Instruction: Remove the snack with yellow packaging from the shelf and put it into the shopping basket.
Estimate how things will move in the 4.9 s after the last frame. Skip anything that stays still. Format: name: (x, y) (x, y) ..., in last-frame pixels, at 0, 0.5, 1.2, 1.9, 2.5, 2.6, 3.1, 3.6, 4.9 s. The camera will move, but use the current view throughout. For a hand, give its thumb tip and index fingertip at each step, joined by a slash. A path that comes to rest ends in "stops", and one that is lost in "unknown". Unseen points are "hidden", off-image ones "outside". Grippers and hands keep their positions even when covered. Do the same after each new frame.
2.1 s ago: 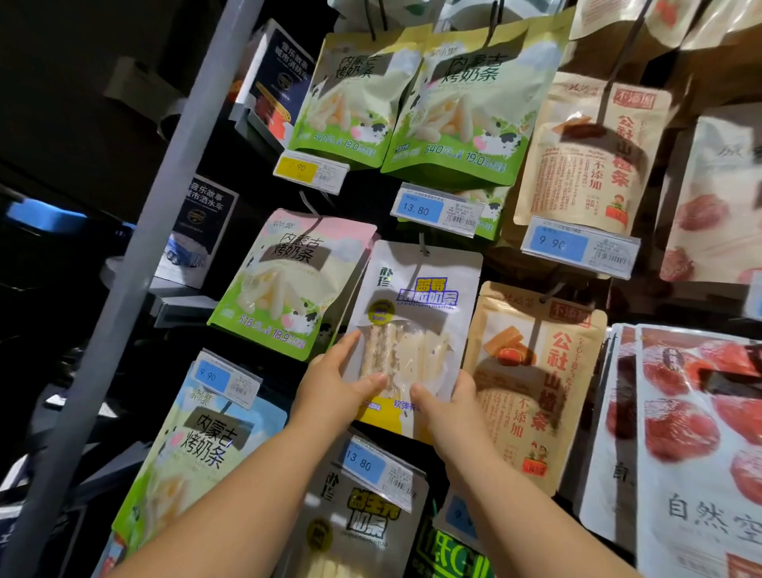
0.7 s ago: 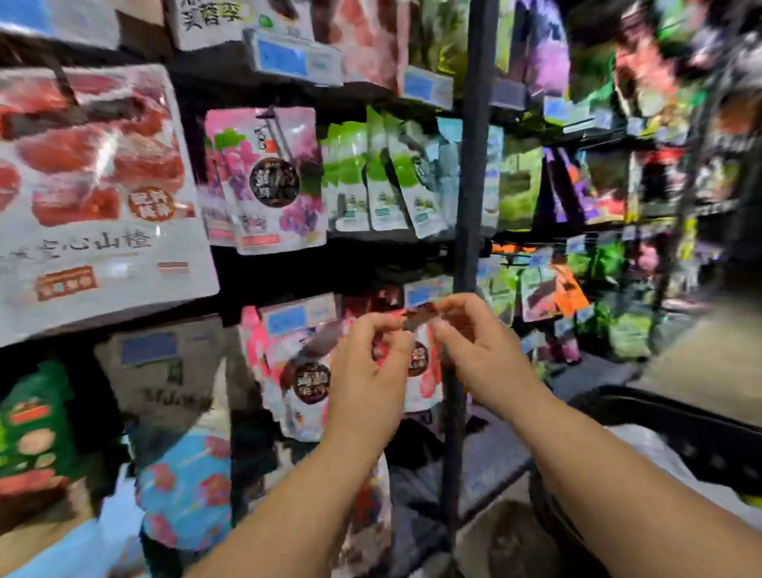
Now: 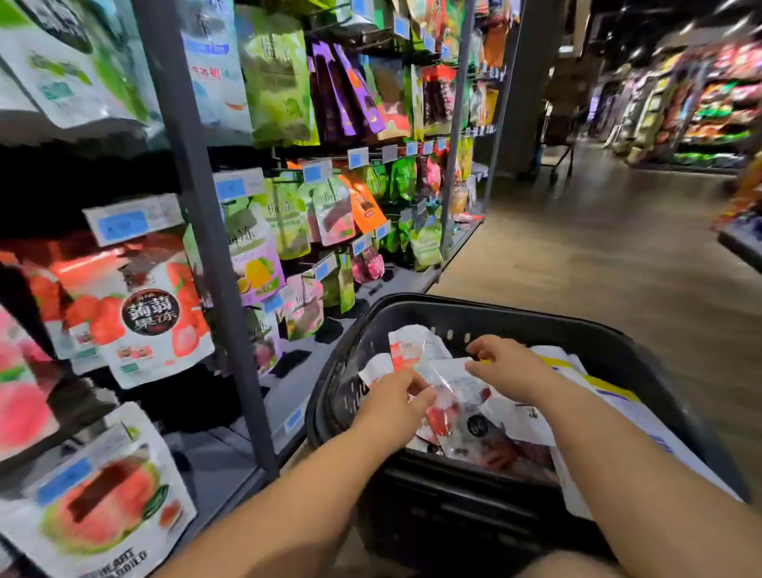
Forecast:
white and yellow milk stick pouch: (562, 372) (544, 401) (553, 380) (554, 334) (544, 344) (527, 350) (512, 351) (521, 356) (491, 334)
white and yellow milk stick pouch: (625, 411) (625, 411) (625, 411) (625, 411) (625, 411) (625, 411) (617, 433) (626, 437) (642, 351)
left hand: (434, 386)/(428, 392) (492, 400)/(484, 396) (511, 389)/(517, 392) (490, 301)/(485, 286) (525, 416)/(513, 390) (501, 414)/(498, 394) (498, 407)/(489, 389) (499, 411)/(493, 389) (485, 394)/(475, 381)
right hand: (465, 362)/(467, 350) (556, 394)/(583, 374) (577, 354)/(570, 373) (570, 320)/(569, 322) (581, 288)/(572, 295) (579, 305)/(567, 314) (615, 473)/(598, 435) (631, 505)/(625, 466) (681, 242)/(673, 248)

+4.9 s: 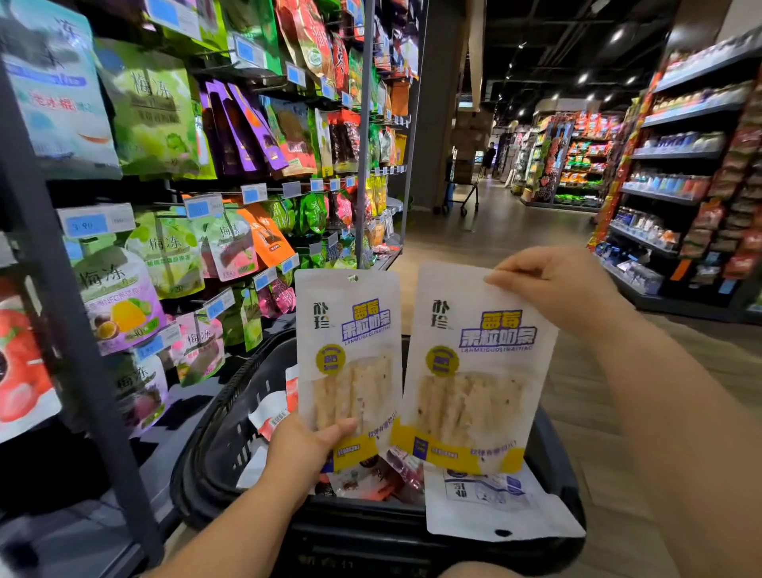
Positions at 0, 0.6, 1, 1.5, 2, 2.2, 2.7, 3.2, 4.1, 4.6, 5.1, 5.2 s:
white and yellow milk stick pouch: (349, 364) (350, 369) (327, 371) (162, 330) outside outside hidden hidden hidden hidden hidden hidden
white and yellow milk stick pouch: (476, 367) (450, 378) (416, 381) (273, 315) outside outside hidden hidden hidden hidden hidden hidden
left hand: (355, 422)/(345, 410) (363, 432)/(356, 410) (362, 433)/(360, 412) (249, 384)/(244, 357) outside outside unknown
right hand: (491, 272)/(487, 278) (461, 360)/(478, 333) (445, 436)/(444, 417) (303, 377)/(316, 354) outside/(32, 313) outside unknown

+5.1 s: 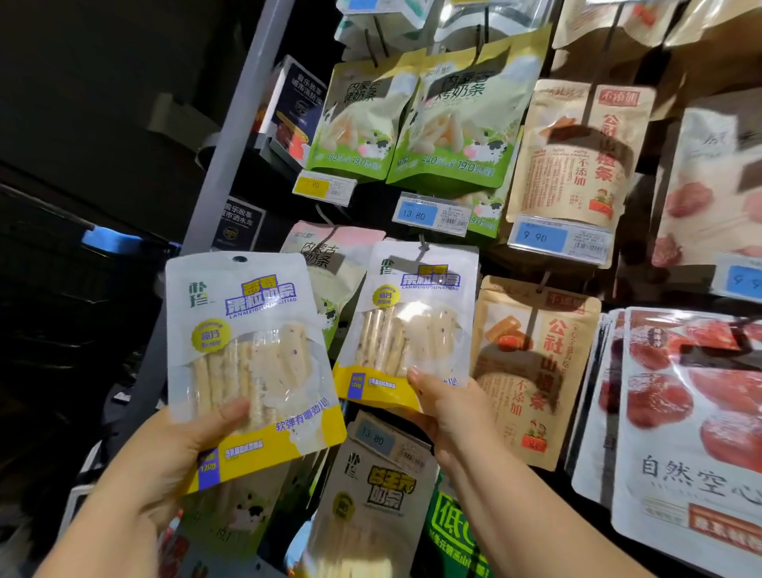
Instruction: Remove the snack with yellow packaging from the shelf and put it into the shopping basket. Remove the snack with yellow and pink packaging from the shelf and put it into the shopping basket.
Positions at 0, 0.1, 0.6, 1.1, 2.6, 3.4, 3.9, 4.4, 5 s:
white and yellow milk stick pouch: (250, 364) (255, 361) (321, 369) (380, 378) (419, 326) (415, 328) (415, 324) (415, 324) hidden
left hand: (247, 411)/(253, 392) (251, 408)/(255, 390) (328, 426)/(316, 393) (377, 430)/(370, 405) (398, 361)/(373, 324) (399, 360)/(375, 323) (440, 369)/(413, 358) outside unknown
right hand: (401, 376)/(412, 364) (404, 369)/(415, 364) (428, 354)/(434, 361) (400, 434)/(415, 399) (426, 354)/(439, 348) (421, 374)/(445, 326) (471, 381)/(481, 359) outside unknown

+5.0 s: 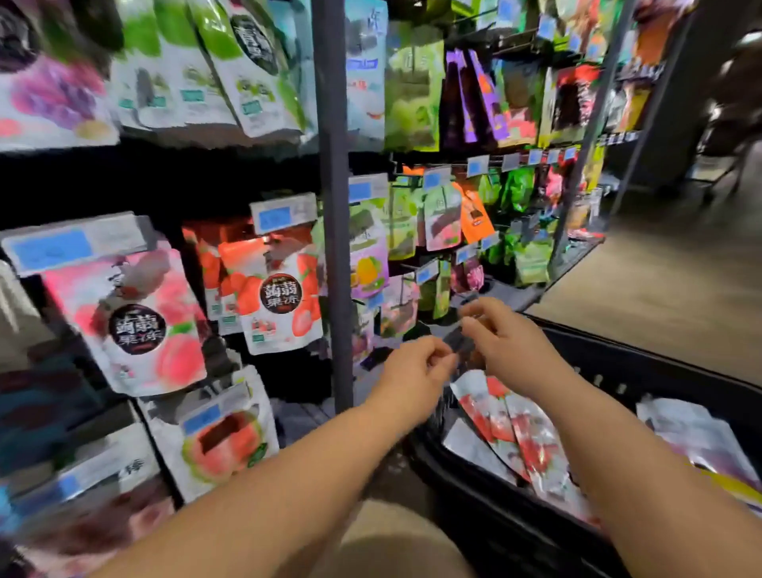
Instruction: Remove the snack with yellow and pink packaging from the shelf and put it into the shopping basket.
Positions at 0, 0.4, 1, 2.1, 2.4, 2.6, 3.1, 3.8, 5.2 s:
white and yellow milk stick pouch: (736, 489) (736, 489) outside outside outside outside outside (725, 406) (570, 353)
pink grape jelly pouch: (691, 435) (691, 435) (691, 435) (691, 435) (691, 435) (691, 435) (691, 435) (691, 435) (690, 416)
left hand: (452, 355)/(452, 360) (543, 433)/(525, 435) (575, 482)/(562, 474) outside (756, 528)/(748, 548) (724, 461)/(733, 486) (695, 381)/(702, 397) (617, 478)/(608, 444) (534, 411)/(520, 392)
right hand: (460, 316)/(456, 315) (592, 420)/(588, 417) (687, 537)/(700, 499) outside outside outside outside (723, 323)/(717, 323) (732, 364)/(713, 369)

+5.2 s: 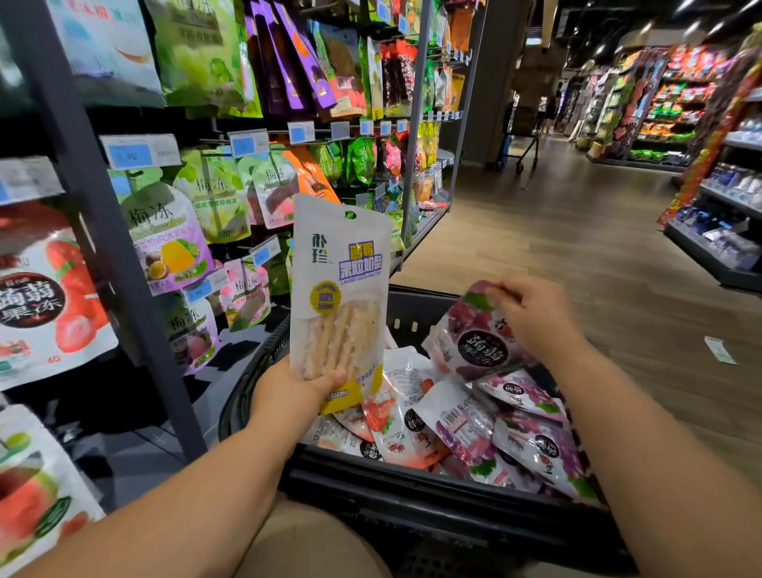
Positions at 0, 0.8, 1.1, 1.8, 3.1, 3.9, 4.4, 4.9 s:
white and yellow milk stick pouch: (339, 304) (368, 330) (369, 329) (334, 305) outside outside hidden hidden
pink grape jelly pouch: (479, 340) (440, 369) (433, 364) (399, 365) (118, 282) outside outside outside
left hand: (344, 370)/(331, 355) (362, 392)/(349, 379) (374, 400)/(365, 385) (351, 373)/(348, 364) outside outside unknown
right hand: (487, 289)/(475, 296) (420, 295)/(407, 301) (391, 291)/(387, 299) (359, 282)/(373, 254) (73, 343)/(129, 288) outside outside outside

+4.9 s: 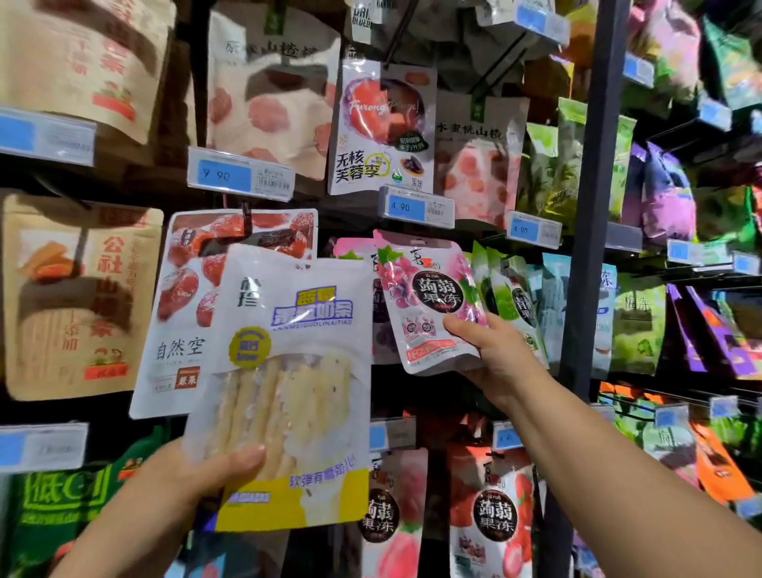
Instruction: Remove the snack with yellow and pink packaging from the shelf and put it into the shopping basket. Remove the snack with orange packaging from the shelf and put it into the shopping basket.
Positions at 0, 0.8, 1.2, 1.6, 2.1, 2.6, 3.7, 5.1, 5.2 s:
white and yellow milk stick pouch: (286, 387) (248, 368) (228, 367) (109, 380) outside outside outside hidden hidden
pink grape jelly pouch: (431, 300) (390, 299) (368, 299) stops
left hand: (263, 486)/(283, 420) (223, 479)/(254, 416) (210, 476)/(236, 429) (33, 503)/(106, 437) outside outside outside (441, 457)/(436, 460) (503, 510)/(497, 515)
right hand: (442, 321)/(440, 311) (401, 314)/(402, 310) (390, 320)/(416, 308) (168, 402)/(198, 340) outside outside outside (460, 432)/(458, 424) (523, 468)/(523, 466)

